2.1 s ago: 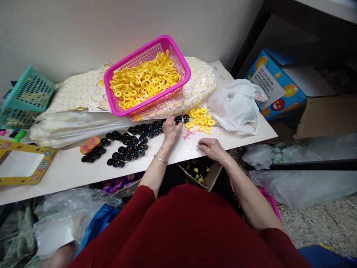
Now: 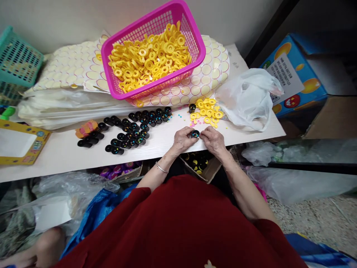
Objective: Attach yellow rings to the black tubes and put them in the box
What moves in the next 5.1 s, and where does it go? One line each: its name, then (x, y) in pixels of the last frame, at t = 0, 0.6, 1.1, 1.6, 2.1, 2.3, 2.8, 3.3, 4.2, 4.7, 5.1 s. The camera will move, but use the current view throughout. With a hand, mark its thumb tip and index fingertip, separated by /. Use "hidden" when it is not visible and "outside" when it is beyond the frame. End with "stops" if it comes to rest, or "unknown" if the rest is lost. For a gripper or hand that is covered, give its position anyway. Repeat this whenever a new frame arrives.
yellow ring: hidden hidden hidden hidden hidden hidden hidden (208, 121) (203, 142) (198, 134) (197, 133)
left hand: (197, 138)/(197, 133) (198, 137)/(197, 133) (195, 138)/(197, 132) (199, 138)/(197, 133) (199, 138)/(198, 133) (198, 138)/(198, 133) (198, 138)/(197, 134) (197, 138)/(197, 133) (204, 140)/(202, 138) (193, 131)/(192, 134) (194, 128)/(195, 130)
right hand: (201, 134)/(199, 136) (203, 130)/(202, 132) (197, 133)/(194, 135) (197, 132)/(197, 135) (197, 131)/(197, 135) (196, 132)/(196, 135) (197, 131)/(197, 132) (206, 122)/(209, 123) (205, 137)/(202, 139) (196, 137)/(198, 132) (194, 135)/(197, 132)

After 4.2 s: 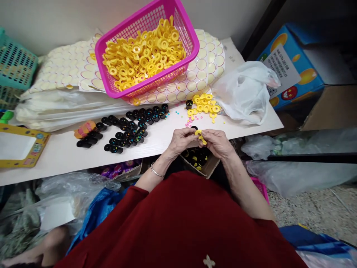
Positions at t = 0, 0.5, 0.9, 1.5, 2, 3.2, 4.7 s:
black tube: (194, 129) (190, 131) (191, 131) (193, 132) (193, 136) (196, 138) (204, 155)
yellow ring: (200, 136) (195, 130) (195, 129) (193, 132) (194, 132) (197, 134) (205, 152)
left hand: (201, 134)/(199, 133) (190, 126)/(189, 129) (191, 123)/(192, 125) (192, 126)/(195, 129) (194, 126)/(196, 129) (204, 139)/(199, 135) (209, 160)/(208, 150)
right hand: (201, 132)/(199, 134) (193, 132)/(195, 128) (192, 131)/(194, 127) (193, 127)/(193, 127) (194, 122)/(192, 127) (210, 134)/(202, 130) (203, 154)/(201, 142)

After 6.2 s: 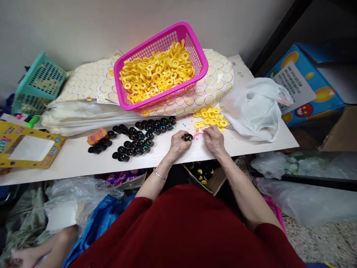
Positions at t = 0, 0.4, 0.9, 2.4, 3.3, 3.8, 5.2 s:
black tube: (188, 138) (189, 138) (190, 139) (193, 143) stops
yellow ring: hidden hidden hidden hidden (200, 126) (199, 139) (196, 140)
left hand: (189, 141)/(191, 136) (190, 142)/(192, 137) (192, 141)/(192, 137) (197, 146)/(197, 142) (197, 147)/(197, 140) (191, 137)/(191, 134) (194, 137)/(197, 140)
right hand: (204, 132)/(200, 132) (195, 132)/(195, 136) (196, 134)/(195, 132) (195, 140)/(194, 141) (196, 130)/(200, 133) (201, 143)/(205, 149) (193, 141)/(194, 139)

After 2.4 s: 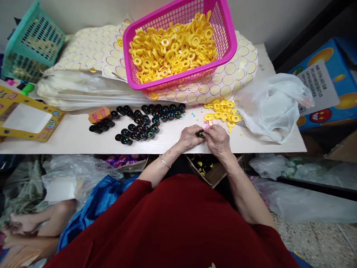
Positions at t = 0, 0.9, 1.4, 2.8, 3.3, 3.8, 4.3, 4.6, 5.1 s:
black tube: (200, 134) (201, 134) (202, 134) (203, 133) (203, 139) (202, 136) (213, 149) (221, 162) (223, 172)
yellow ring: hidden (209, 118) (210, 131) (205, 131) (204, 136) (203, 132) (215, 145) (224, 158) (226, 168)
left hand: (204, 138)/(205, 134) (203, 139)/(204, 132) (202, 128)/(200, 124) (203, 128)/(205, 132) (204, 128)/(205, 130) (207, 138)/(207, 130) (219, 153)/(216, 143) (228, 167)/(225, 158) (226, 170)/(224, 165)
right hand: (204, 131)/(201, 133) (205, 121)/(208, 125) (212, 135)/(214, 142) (202, 132)/(202, 130) (205, 126)/(203, 130) (204, 127)/(202, 130) (220, 157)/(217, 142) (235, 179)/(219, 148) (224, 179)/(217, 154)

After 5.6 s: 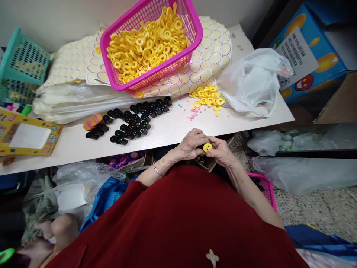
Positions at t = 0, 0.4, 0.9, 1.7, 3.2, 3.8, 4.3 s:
left hand: (211, 152)/(210, 146) (211, 151)/(210, 149) (209, 153)/(208, 148) (168, 108)/(165, 106) (200, 128)/(197, 121) stops
right hand: (204, 154)/(200, 139) (204, 150)/(201, 139) (202, 149)/(198, 140) (203, 151)/(201, 151) (204, 119)/(202, 120) (198, 122)/(195, 124) (197, 121)/(195, 121)

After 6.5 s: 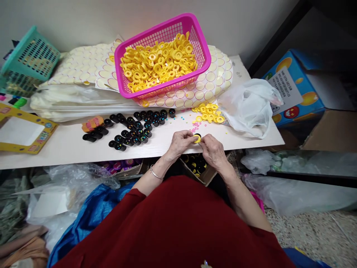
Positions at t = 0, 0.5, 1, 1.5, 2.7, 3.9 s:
black tube: (197, 136) (197, 136) (196, 139) (197, 140) (197, 142) (203, 149)
yellow ring: (197, 139) (198, 142) (198, 136) (197, 139) (198, 138) (204, 146)
left hand: (200, 137)/(195, 138) (199, 139)/(197, 140) (195, 132)/(198, 134) (197, 134)/(199, 138) (200, 132)/(199, 136) (207, 149)/(205, 149)
right hand: (200, 141)/(199, 145) (197, 144)/(195, 139) (196, 138)/(197, 137) (199, 132)/(197, 136) (198, 133)/(200, 136) (205, 149)/(206, 139)

